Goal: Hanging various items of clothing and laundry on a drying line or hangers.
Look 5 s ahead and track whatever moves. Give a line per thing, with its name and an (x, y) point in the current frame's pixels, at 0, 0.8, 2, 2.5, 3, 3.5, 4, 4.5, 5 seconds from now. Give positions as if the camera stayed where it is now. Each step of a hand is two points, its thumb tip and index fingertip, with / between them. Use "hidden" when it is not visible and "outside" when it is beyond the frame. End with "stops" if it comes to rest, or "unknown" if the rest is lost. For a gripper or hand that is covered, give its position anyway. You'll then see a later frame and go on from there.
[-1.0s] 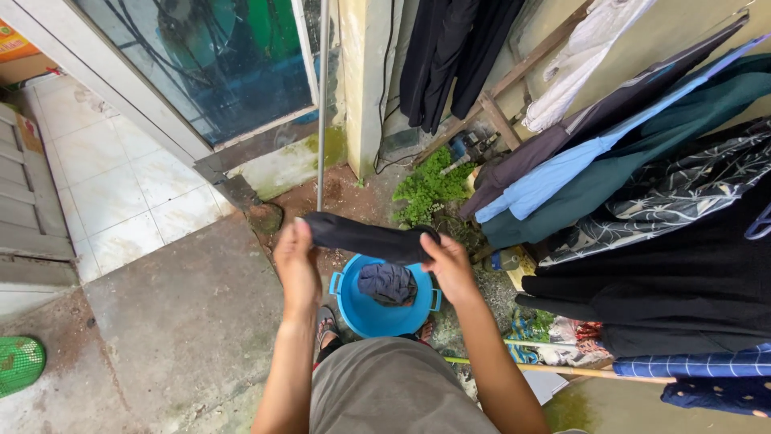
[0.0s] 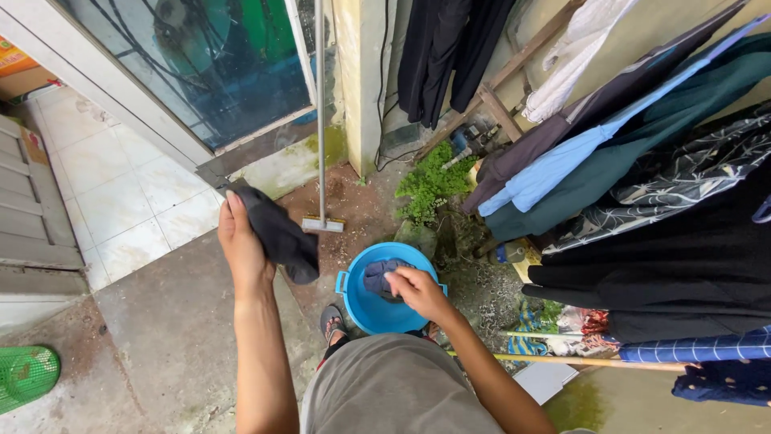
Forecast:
black sock: (277, 233) (386, 284) hidden hidden hidden hidden hidden (395, 314) (395, 314)
navy blue sock: hidden hidden outside (649, 216) (416, 270) (356, 293) (380, 257) (411, 245) (396, 240)
left hand: (236, 198)/(258, 200) (396, 285)/(392, 278) outside (636, 235)/(639, 211) (404, 246)/(418, 251) (349, 260)/(357, 267) (380, 266)/(361, 243) (401, 248)/(404, 237) (365, 224)/(380, 236)
right hand: (388, 284)/(392, 296) (532, 284)/(527, 274) outside (647, 234)/(659, 209) (437, 272)/(423, 249) (366, 283)/(354, 285) (392, 253)/(382, 246) (413, 234)/(403, 233) (417, 245)/(405, 240)

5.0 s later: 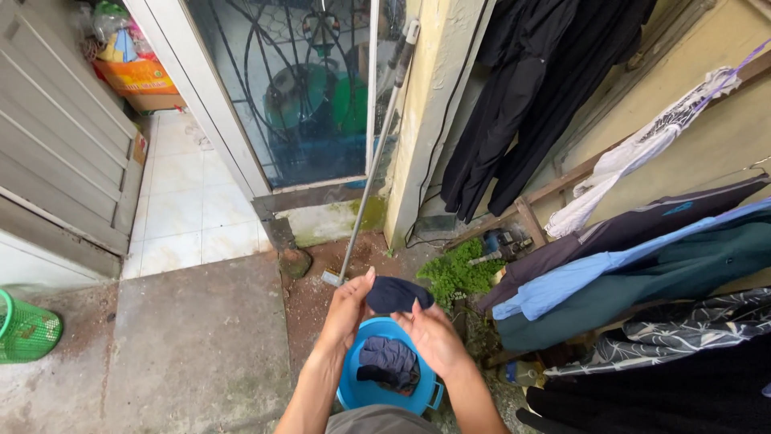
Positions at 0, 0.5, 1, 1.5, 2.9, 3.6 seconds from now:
navy blue sock: (396, 295) (397, 334) (398, 311) (387, 313) (414, 296) (413, 302)
left hand: (373, 272)/(383, 287) (390, 293)/(385, 303) (392, 323)/(384, 308) (366, 310)/(370, 304) (388, 289)/(396, 289) (386, 293)/(394, 293)
right hand: (415, 305)/(405, 298) (409, 330)/(386, 324) (404, 320)/(398, 303) (384, 312)/(377, 306) (424, 287)/(408, 286) (416, 310)/(401, 299)

